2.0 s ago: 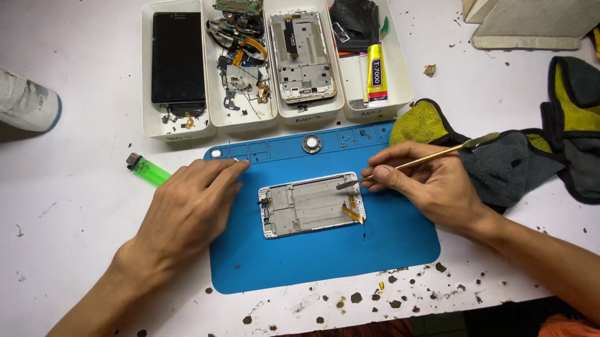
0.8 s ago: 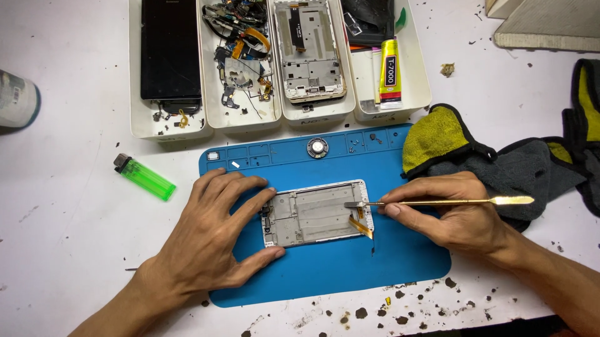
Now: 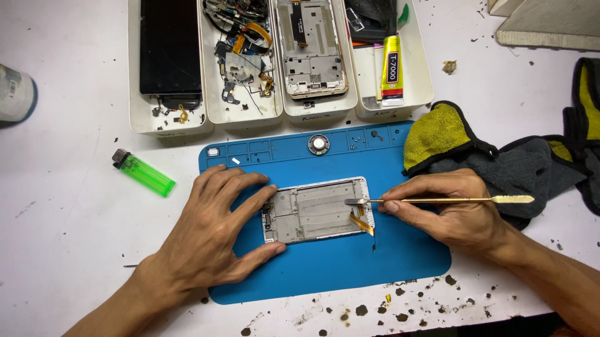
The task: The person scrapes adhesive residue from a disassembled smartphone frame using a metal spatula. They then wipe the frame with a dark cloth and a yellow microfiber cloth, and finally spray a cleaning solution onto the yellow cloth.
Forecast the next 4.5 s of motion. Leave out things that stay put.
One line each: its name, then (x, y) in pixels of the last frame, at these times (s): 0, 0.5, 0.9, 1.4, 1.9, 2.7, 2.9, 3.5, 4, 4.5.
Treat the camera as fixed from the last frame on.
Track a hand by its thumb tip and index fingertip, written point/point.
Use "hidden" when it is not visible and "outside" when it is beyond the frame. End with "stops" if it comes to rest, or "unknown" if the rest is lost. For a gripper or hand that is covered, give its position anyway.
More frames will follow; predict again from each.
gold metal spatula: (439, 200) (436, 202) (434, 204) (445, 172) (412, 168) (399, 180) (399, 181) (397, 182) (400, 177) (399, 182)
right hand: (386, 206)/(384, 198) (386, 208)/(383, 198) (385, 212)/(382, 197) (415, 175)/(397, 171) (374, 173)/(363, 172) (356, 184)/(353, 193) (356, 186)/(354, 195) (354, 190)/(349, 195) (359, 183)/(356, 193) (355, 189)/(350, 195)

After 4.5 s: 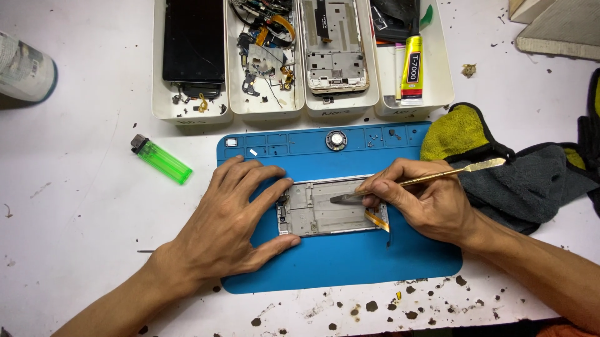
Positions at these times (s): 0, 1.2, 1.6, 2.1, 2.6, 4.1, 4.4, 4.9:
gold metal spatula: (418, 180) (417, 175) (416, 177) (430, 216) (424, 232) (411, 248) stops
right hand: (373, 185)/(367, 191) (376, 178)/(371, 189) (374, 182)/(367, 189) (377, 215)/(371, 211) (374, 230)/(366, 222) (368, 242)/(359, 226) stops

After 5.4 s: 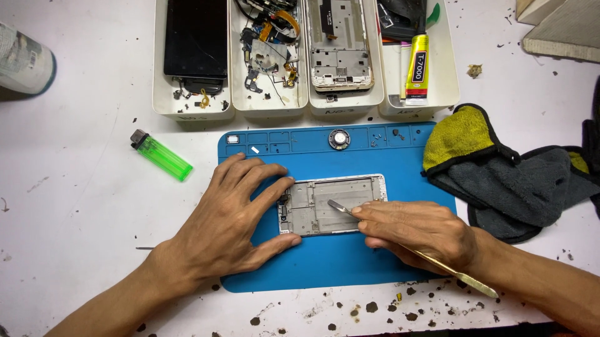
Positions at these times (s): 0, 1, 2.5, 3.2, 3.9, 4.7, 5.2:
gold metal spatula: (413, 249) (412, 249) (400, 251) (403, 253) (406, 253) (400, 253) (450, 185)
right hand: (369, 242)/(359, 227) (367, 241)/(360, 227) (356, 243)/(349, 227) (360, 247)/(352, 229) (361, 247)/(354, 230) (355, 250)/(349, 234) (413, 185)/(396, 174)

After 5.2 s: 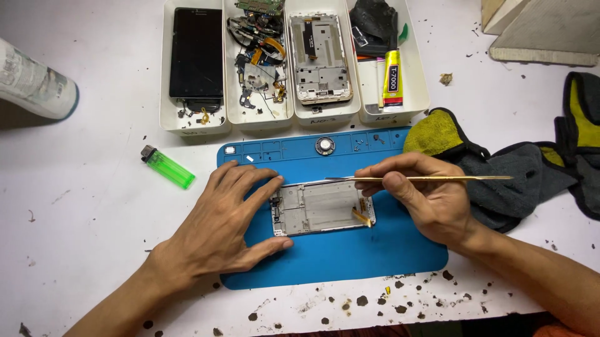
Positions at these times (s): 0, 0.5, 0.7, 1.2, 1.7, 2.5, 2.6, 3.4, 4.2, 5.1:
gold metal spatula: (418, 178) (411, 205) (413, 197) (440, 150) (421, 148) (423, 147) (425, 145) (436, 193) (436, 197) (437, 199)
left hand: (293, 246)/(283, 179) (318, 221)/(315, 219) (322, 221)/(315, 219) (270, 177)/(260, 186) (289, 186)/(315, 187) (305, 190)/(319, 180) (296, 182)/(302, 178) (319, 240)/(331, 200) (305, 240)/(302, 183) (306, 240)/(301, 183)
right hand: (386, 180)/(372, 172) (379, 214)/(355, 205) (383, 205)/(363, 205) (414, 152)/(394, 173) (395, 146)/(380, 158) (400, 143)/(383, 156) (405, 140)/(387, 153) (392, 207)/(382, 197) (397, 206)/(383, 208) (392, 209)/(383, 206)

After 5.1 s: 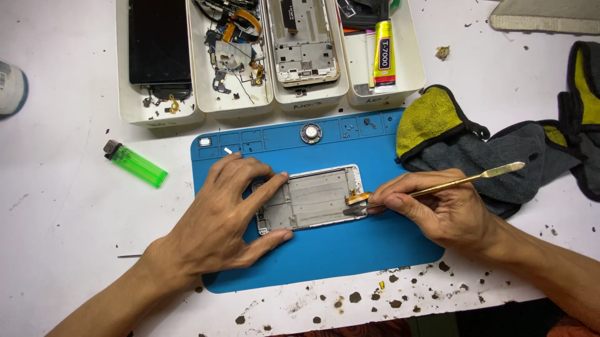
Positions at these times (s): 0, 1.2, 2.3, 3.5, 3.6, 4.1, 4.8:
gold metal spatula: (433, 188) (431, 193) (436, 196) (431, 201) (432, 201) (435, 187) (439, 215)
right hand: (385, 200)/(375, 197) (383, 205)/(373, 198) (387, 208)/(375, 202) (384, 211)/(374, 205) (384, 212)/(373, 204) (393, 196)/(378, 197) (389, 225)/(375, 220)

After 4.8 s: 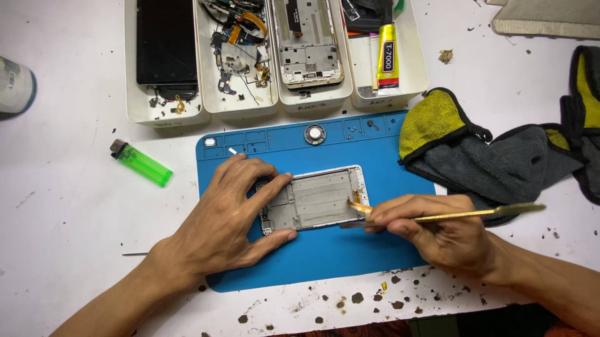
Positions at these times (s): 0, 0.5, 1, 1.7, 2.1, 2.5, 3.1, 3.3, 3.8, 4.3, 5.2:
gold metal spatula: (442, 216) (442, 204) (440, 206) (437, 207) (436, 197) (440, 191) (434, 200) (433, 201) (431, 203) (429, 205) (432, 200)
right hand: (392, 226)/(378, 221) (392, 213)/(380, 207) (391, 214)/(376, 206) (387, 216)/(375, 206) (392, 205)/(377, 204) (398, 200)/(382, 201) (388, 208)/(375, 203) (386, 210)/(374, 203) (383, 211)/(372, 202) (381, 214)/(370, 204) (385, 207)/(373, 204)

